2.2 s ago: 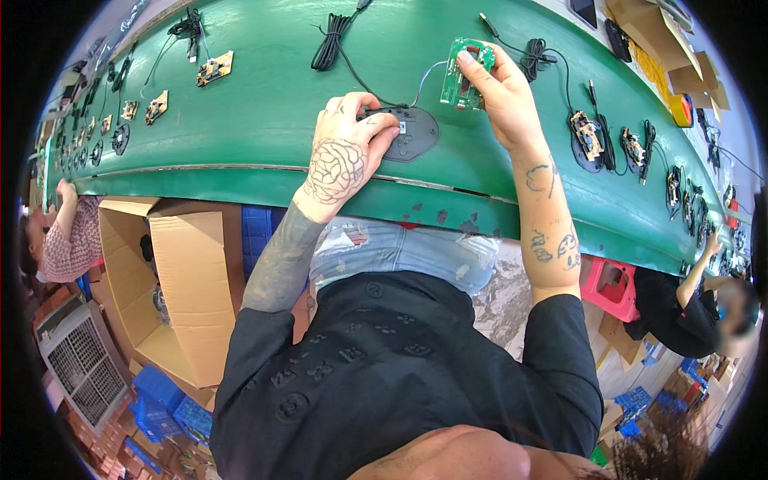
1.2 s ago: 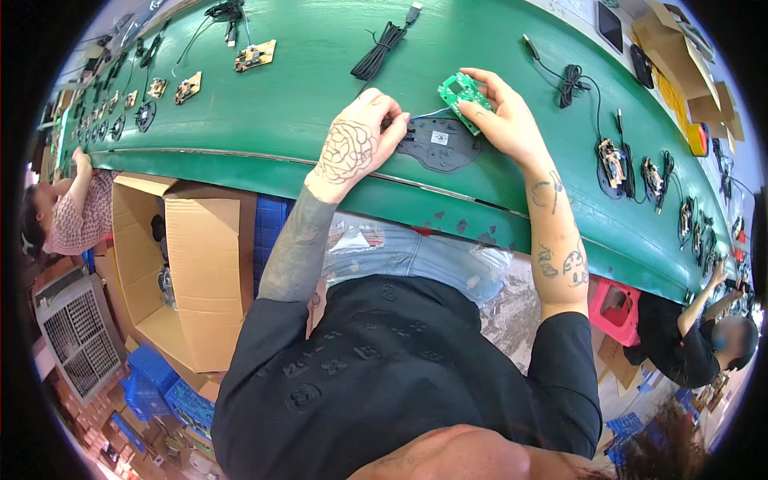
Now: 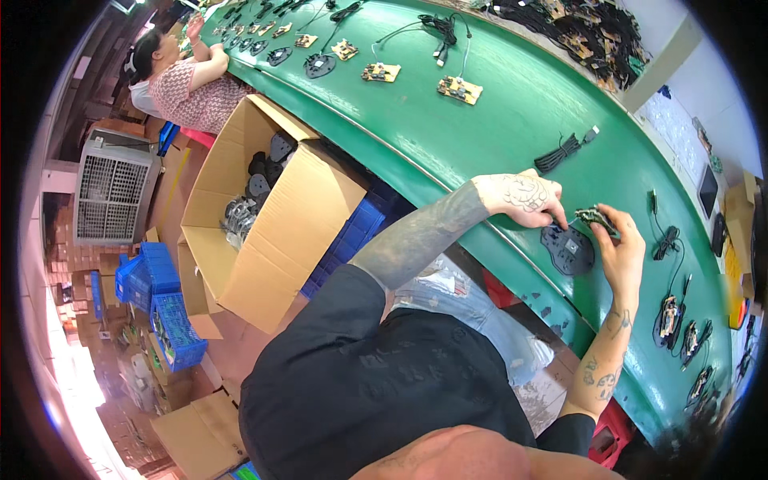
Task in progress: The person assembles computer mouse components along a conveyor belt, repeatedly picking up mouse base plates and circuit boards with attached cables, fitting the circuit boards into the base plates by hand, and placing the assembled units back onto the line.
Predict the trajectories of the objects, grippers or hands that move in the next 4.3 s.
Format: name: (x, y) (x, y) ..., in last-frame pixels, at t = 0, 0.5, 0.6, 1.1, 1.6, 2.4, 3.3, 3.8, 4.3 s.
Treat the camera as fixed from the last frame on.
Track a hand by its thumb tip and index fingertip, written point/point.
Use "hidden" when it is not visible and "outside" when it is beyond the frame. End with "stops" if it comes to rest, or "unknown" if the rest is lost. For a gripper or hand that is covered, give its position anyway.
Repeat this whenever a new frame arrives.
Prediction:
circuit board with USB cable: (595, 220) (593, 241) (594, 244) (583, 251) (582, 258) (574, 257) (582, 262) stops
black mouse base plate: (568, 247) (574, 255) (577, 258) (583, 263) (583, 267) (574, 267) (579, 269) stops
left hand: (547, 226)/(562, 227) (548, 232)/(571, 230) (551, 235)/(572, 231) (559, 238)/(575, 230) (556, 242)/(579, 239) (564, 263)/(577, 241) (564, 265)/(577, 245) (567, 266)/(580, 246) (568, 269)/(583, 247)
right hand: (598, 226)/(601, 207) (598, 257)/(602, 239) (595, 260)/(601, 244) (586, 271)/(581, 255) (592, 281)/(587, 266) (584, 284)/(579, 266) (593, 275)/(592, 260) (591, 275)/(594, 270) (592, 277)/(595, 271)

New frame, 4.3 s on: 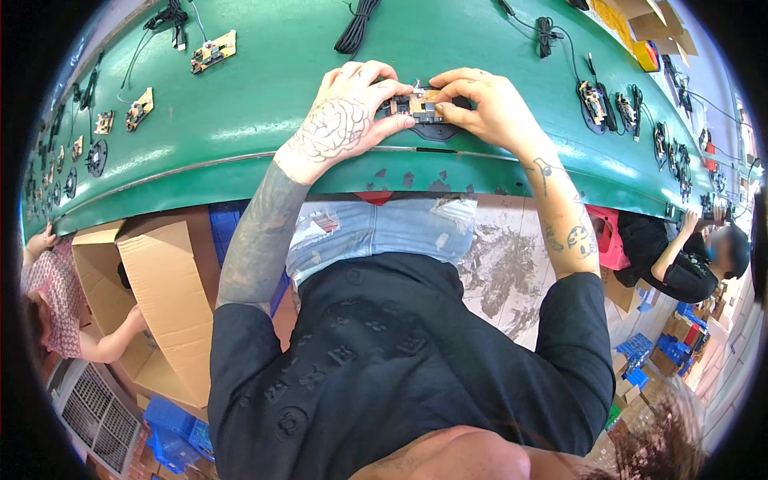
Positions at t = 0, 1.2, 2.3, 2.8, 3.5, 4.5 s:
circuit board with USB cable: (420, 106) (433, 106) (450, 107) (502, 90) (572, 73) (572, 73)
black mouse base plate: (425, 115) (440, 116) (456, 117) (506, 99) (574, 81) (574, 81)
circuit board with USB cable: (212, 52) (212, 52) (212, 52) (212, 52) (276, 36) (384, 54)
black mouse base plate: (96, 157) (96, 157) (96, 157) (96, 157) (143, 150) (379, 102)
left hand: (406, 121)/(406, 88) (385, 115)/(393, 109) (422, 130)/(418, 112) (265, 100)/(253, 77) (136, 166)/(126, 146) (362, 129)/(375, 98)
right hand: (442, 108)/(441, 100) (455, 112)/(451, 103) (473, 119)/(471, 109) (489, 72)/(486, 60) (281, 56)/(270, 25) (413, 34)/(390, 34)

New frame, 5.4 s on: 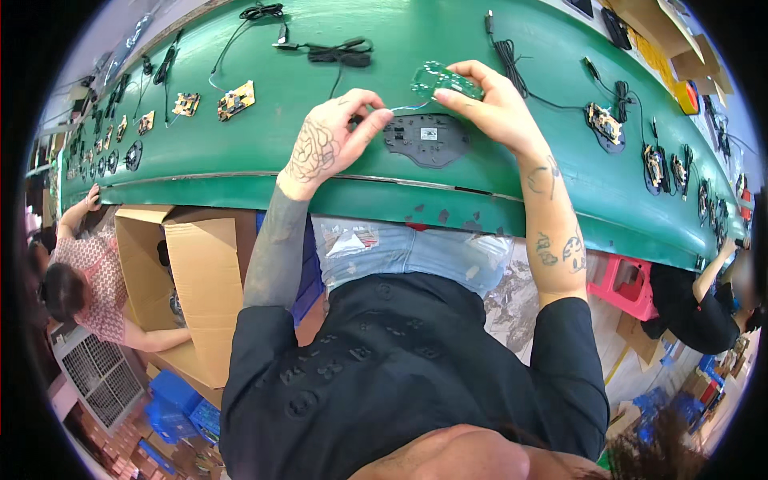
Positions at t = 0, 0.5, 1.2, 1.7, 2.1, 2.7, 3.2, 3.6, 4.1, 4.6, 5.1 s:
circuit board with USB cable: (446, 83) (444, 88) (427, 106) (429, 135) (433, 135) (440, 134) (440, 136) (444, 135) (449, 139) (448, 136) (506, 124)
black mouse base plate: (426, 139) (432, 140) (437, 140) (441, 145) (445, 146) (448, 144) (449, 144) (452, 144) (457, 147) (458, 143) (513, 132)
left hand: (383, 116)/(376, 112) (390, 131)/(380, 125) (392, 125)/(413, 115) (404, 137)/(419, 110) (407, 145)/(418, 125) (428, 152)/(426, 119) (401, 141)/(403, 131) (407, 137)/(411, 128) (413, 142)/(417, 136) (415, 139)/(417, 131) (210, 100)/(204, 90)
right hand: (437, 93)/(441, 73) (439, 94)/(454, 75) (444, 115)/(435, 95) (458, 154)/(435, 138) (476, 160)/(443, 141) (474, 144)/(472, 125) (468, 138)/(471, 130) (469, 140)/(473, 132) (474, 141)/(479, 133) (469, 138)/(472, 126) (533, 98)/(538, 86)

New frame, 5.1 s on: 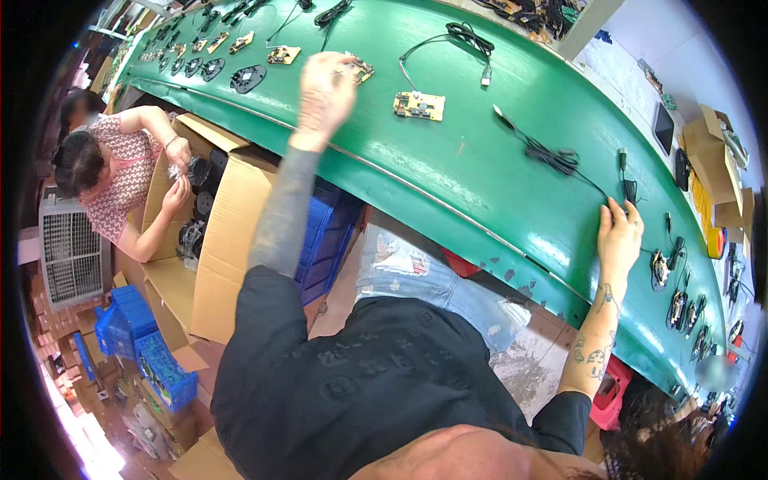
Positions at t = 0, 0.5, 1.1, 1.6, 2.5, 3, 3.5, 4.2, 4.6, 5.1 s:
circuit board with USB cable: (598, 226) (636, 236) stops
black mouse base plate: (600, 234) (637, 243) stops
circuit board with USB cable: (419, 106) (419, 106) (509, 140) (534, 169) (561, 186) (545, 180) (544, 173) (526, 203) stops
black mouse base plate: (247, 78) (261, 82) (448, 170) (505, 199) (510, 206) (511, 208) (513, 210) (518, 216) (521, 220) (516, 215)
left hand: (352, 70)/(352, 57) (243, 91)/(244, 71) (416, 170)/(423, 142) (482, 208)/(493, 184) (498, 181)/(502, 165) (481, 185)/(476, 180) (486, 187)/(502, 182) (486, 199)/(511, 185) (484, 202)/(517, 193) (499, 212)/(512, 188)
right hand: (606, 209)/(613, 200) (448, 164)/(450, 131) (514, 155)/(514, 136) (530, 178)/(526, 161) (579, 185)/(551, 171) (531, 182)/(540, 175) (536, 182)/(549, 170) (525, 229)/(521, 212) (538, 237)/(526, 218) (535, 230)/(526, 214)

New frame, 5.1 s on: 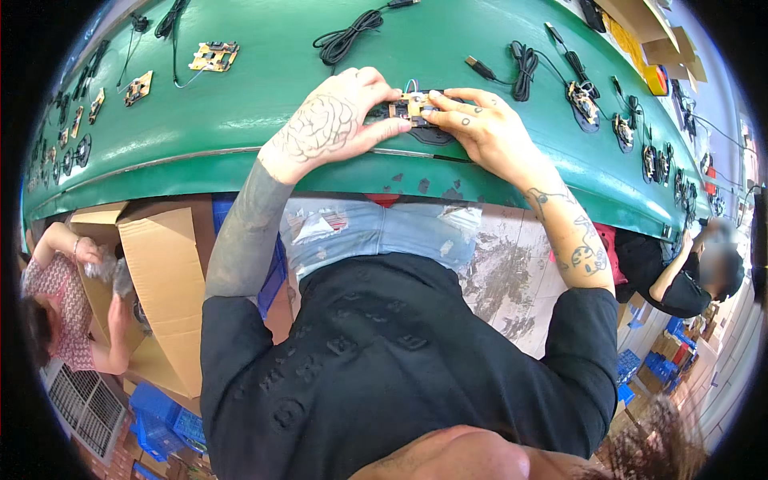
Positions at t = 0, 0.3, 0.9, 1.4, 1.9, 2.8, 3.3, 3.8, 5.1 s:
circuit board with USB cable: (410, 109) (414, 107) (425, 110) (432, 113) (432, 115) (435, 111) (437, 113) (442, 113) (465, 96)
black mouse base plate: (418, 119) (421, 116) (431, 119) (437, 122) (437, 123) (441, 121) (442, 122) (447, 122) (469, 103)
left hand: (394, 125)/(399, 92) (402, 121)/(399, 91) (407, 128)/(403, 97) (415, 129)/(411, 98) (417, 130)/(413, 96) (395, 110)/(398, 103) (402, 110)/(397, 104) (409, 112)/(406, 105) (430, 91)/(430, 51)
right hand: (447, 127)/(428, 113) (449, 127)/(429, 111) (447, 114)/(447, 104) (455, 117)/(456, 109) (456, 120)/(457, 109) (457, 116)/(458, 109) (457, 118)/(461, 112) (463, 120)/(459, 106) (473, 116)/(470, 99)

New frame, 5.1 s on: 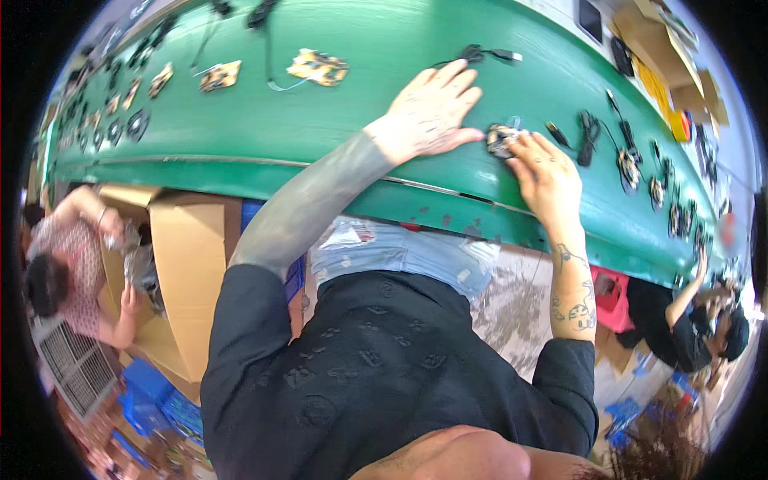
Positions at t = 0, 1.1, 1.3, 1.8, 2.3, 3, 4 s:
circuit board with USB cable: (318, 67) (422, 68) (454, 83) (454, 92) (488, 101) (464, 116) (474, 107)
black mouse base plate: (137, 124) (168, 122) (224, 123) (434, 148) (452, 156) stops
left hand: (475, 131)/(478, 90) (168, 136)/(155, 119) (221, 143)/(205, 117) (400, 183)/(400, 136) (400, 171)/(402, 145) (402, 134)/(391, 131) (408, 140)/(427, 134)
right hand: (512, 160)/(511, 143) (428, 88)/(437, 59) (453, 109)/(465, 71) (448, 119)/(455, 90) (452, 76)/(463, 80) (443, 120)/(440, 93) (465, 115)/(473, 90)

